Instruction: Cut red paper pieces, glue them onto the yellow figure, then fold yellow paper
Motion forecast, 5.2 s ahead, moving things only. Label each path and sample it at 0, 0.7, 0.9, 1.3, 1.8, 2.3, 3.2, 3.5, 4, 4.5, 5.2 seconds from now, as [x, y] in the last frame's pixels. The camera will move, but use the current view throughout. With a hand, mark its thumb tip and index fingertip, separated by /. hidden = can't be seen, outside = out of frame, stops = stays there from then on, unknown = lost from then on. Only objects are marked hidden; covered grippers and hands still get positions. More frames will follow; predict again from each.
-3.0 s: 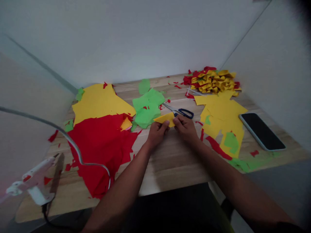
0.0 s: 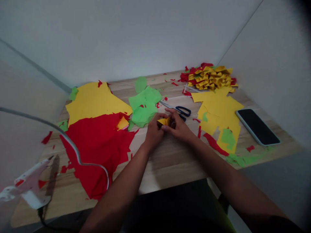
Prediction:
small folded yellow paper: [164, 122] [172, 118] [170, 119] [166, 122] [166, 122] [166, 121] [168, 121] [167, 121] [166, 122] [165, 124] [164, 127]
left hand: [165, 126]/[167, 119] [169, 120]/[163, 114] [169, 118]/[162, 119] [164, 116]/[162, 120] [161, 120]/[162, 117] [162, 115]/[161, 114] [164, 118]/[161, 114] [163, 117]/[161, 115] [163, 118]/[163, 119] [161, 117]/[162, 118] [159, 116]/[159, 120]
right hand: [163, 127]/[165, 111] [171, 115]/[173, 111] [168, 118]/[169, 114] [167, 120]/[167, 118] [168, 119]/[169, 119] [169, 118]/[170, 118] [170, 118]/[169, 117] [168, 119]/[168, 117] [167, 121]/[167, 119] [166, 123]/[165, 122] [166, 126]/[162, 125]

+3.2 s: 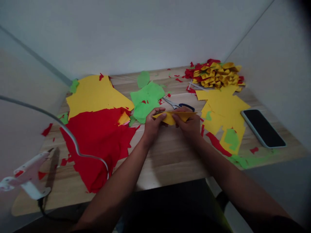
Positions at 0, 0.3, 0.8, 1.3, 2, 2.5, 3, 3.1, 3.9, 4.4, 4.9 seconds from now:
small folded yellow paper: [171, 118] [170, 118] [169, 119] [168, 121] [166, 124] [164, 121] [167, 124] [167, 124] [167, 122] [164, 121] [157, 117]
left hand: [167, 114]/[164, 110] [166, 114]/[164, 111] [166, 114]/[166, 115] [164, 113]/[164, 114] [162, 112]/[162, 117] [163, 110]/[162, 113] [169, 114]/[168, 116] [169, 115]/[167, 116] [169, 115]/[167, 118] [168, 112]/[165, 116] [159, 107]/[156, 112]
right hand: [173, 115]/[173, 114] [171, 116]/[171, 114] [170, 117]/[170, 115] [169, 120]/[168, 119] [168, 122]/[164, 122] [167, 129]/[161, 118] [168, 117]/[169, 119] [168, 118]/[169, 120] [169, 117]/[171, 120] [166, 119]/[170, 122] [170, 115]/[173, 120]

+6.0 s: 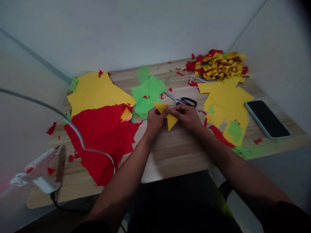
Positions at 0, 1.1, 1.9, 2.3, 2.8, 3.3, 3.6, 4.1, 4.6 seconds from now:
small folded yellow paper: [167, 115] [162, 111] [165, 109] [172, 107] [175, 109] [175, 112] [170, 105] [164, 114] [167, 114]
left hand: [173, 108]/[168, 110] [168, 104]/[163, 110] [170, 106]/[166, 106] [177, 111]/[173, 111] [181, 113]/[177, 115] [182, 116]/[180, 115] [175, 109]/[172, 111] [169, 106]/[165, 110] [169, 106]/[167, 107]
right hand: [169, 112]/[173, 114] [175, 109]/[179, 114] [170, 114]/[172, 117] [173, 108]/[180, 118] [178, 103]/[183, 115] [179, 104]/[182, 111] [177, 105]/[179, 113] [170, 116]/[173, 119] [171, 113]/[172, 116]

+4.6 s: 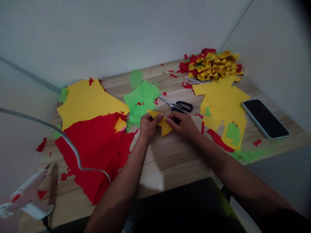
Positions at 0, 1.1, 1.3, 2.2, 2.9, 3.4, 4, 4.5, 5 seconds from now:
small folded yellow paper: [162, 122] [166, 125] [166, 124] [167, 125] [167, 125] [166, 124] [153, 119] [168, 124] [166, 125]
left hand: [164, 114]/[162, 114] [171, 118]/[168, 117] [172, 120]/[170, 115] [171, 118]/[166, 120] [170, 118]/[166, 118] [171, 119]/[167, 119] [153, 111]/[152, 114] [172, 119]/[168, 119] [171, 119]/[167, 117]

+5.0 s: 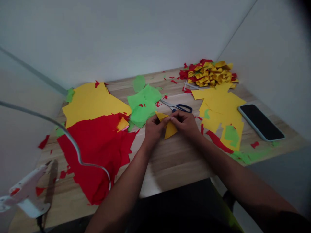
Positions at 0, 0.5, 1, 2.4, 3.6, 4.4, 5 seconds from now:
small folded yellow paper: [168, 124] [168, 125] [166, 122] [161, 120] [164, 121] [161, 137] [164, 135]
right hand: [170, 118]/[171, 120] [170, 119]/[171, 121] [170, 118]/[169, 119] [170, 119]/[172, 122] [169, 116]/[169, 117] [163, 133]/[162, 128] [168, 129]/[168, 123]

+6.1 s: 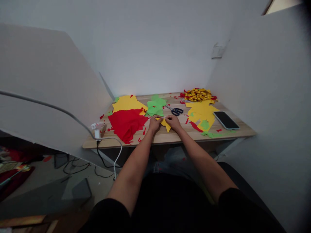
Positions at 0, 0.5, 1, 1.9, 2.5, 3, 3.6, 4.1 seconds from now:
small folded yellow paper: [164, 122] [158, 119] [166, 123] [160, 119] [166, 123] [161, 120] [160, 118] [167, 118]
left hand: [161, 115]/[161, 115] [156, 113]/[155, 113] [164, 117]/[163, 116] [155, 113]/[155, 113] [162, 116]/[162, 115] [156, 114]/[156, 113] [155, 113]/[156, 114] [164, 117]/[164, 118]

